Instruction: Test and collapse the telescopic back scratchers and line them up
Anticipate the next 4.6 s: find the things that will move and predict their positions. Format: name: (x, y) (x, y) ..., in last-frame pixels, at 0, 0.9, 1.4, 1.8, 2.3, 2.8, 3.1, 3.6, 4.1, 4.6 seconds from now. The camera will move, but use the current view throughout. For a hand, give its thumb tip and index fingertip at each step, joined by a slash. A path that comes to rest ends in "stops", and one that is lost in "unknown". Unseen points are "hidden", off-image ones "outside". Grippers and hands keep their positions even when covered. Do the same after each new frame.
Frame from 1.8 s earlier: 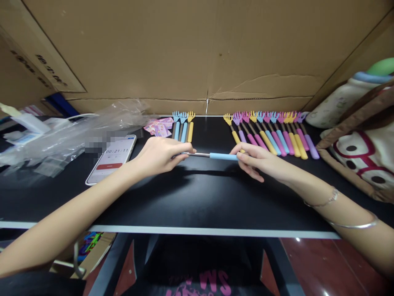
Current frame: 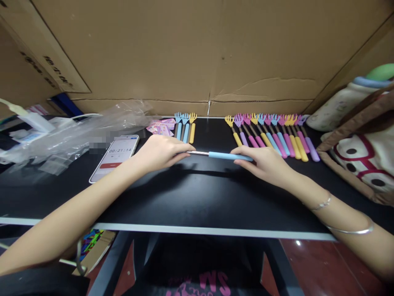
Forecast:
left hand: (188, 153)/(190, 151) (191, 155)/(192, 153) (189, 156)/(191, 154) (189, 157)/(190, 155) (190, 158)/(190, 157) (190, 160)/(189, 159) (190, 159)/(188, 156) (192, 160)/(188, 158) stops

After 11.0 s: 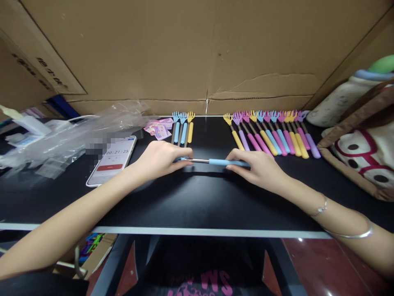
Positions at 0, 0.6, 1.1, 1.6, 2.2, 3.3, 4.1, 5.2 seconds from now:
blue telescopic back scratcher: (211, 161) (212, 160) (212, 160) (212, 161) (213, 162) (212, 162) (217, 154) (218, 153)
left hand: (191, 162)/(187, 159) (192, 160)/(185, 158) (192, 159)/(186, 158) (192, 161)/(187, 159) (192, 163)/(188, 161) (193, 164)/(188, 162) (184, 160)/(188, 152) (182, 159)/(183, 147)
right hand: (228, 166)/(230, 166) (229, 163)/(232, 164) (228, 163)/(233, 164) (228, 164)/(231, 165) (228, 164)/(231, 164) (227, 164)/(229, 165) (237, 155)/(237, 155) (237, 156)/(240, 157)

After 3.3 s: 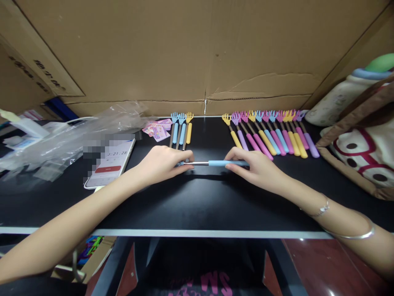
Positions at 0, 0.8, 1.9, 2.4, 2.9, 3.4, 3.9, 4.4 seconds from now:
blue telescopic back scratcher: (211, 163) (215, 154) (217, 154) (215, 161) (214, 164) stops
left hand: (191, 165)/(187, 163) (183, 161)/(187, 153) (181, 160)/(181, 148) (178, 168)/(183, 159) (176, 168)/(179, 160) (178, 170)/(180, 163) stops
right hand: (226, 165)/(228, 165) (235, 156)/(236, 156) (236, 156)/(238, 157) (232, 161)/(234, 160) (233, 167)/(235, 164) stops

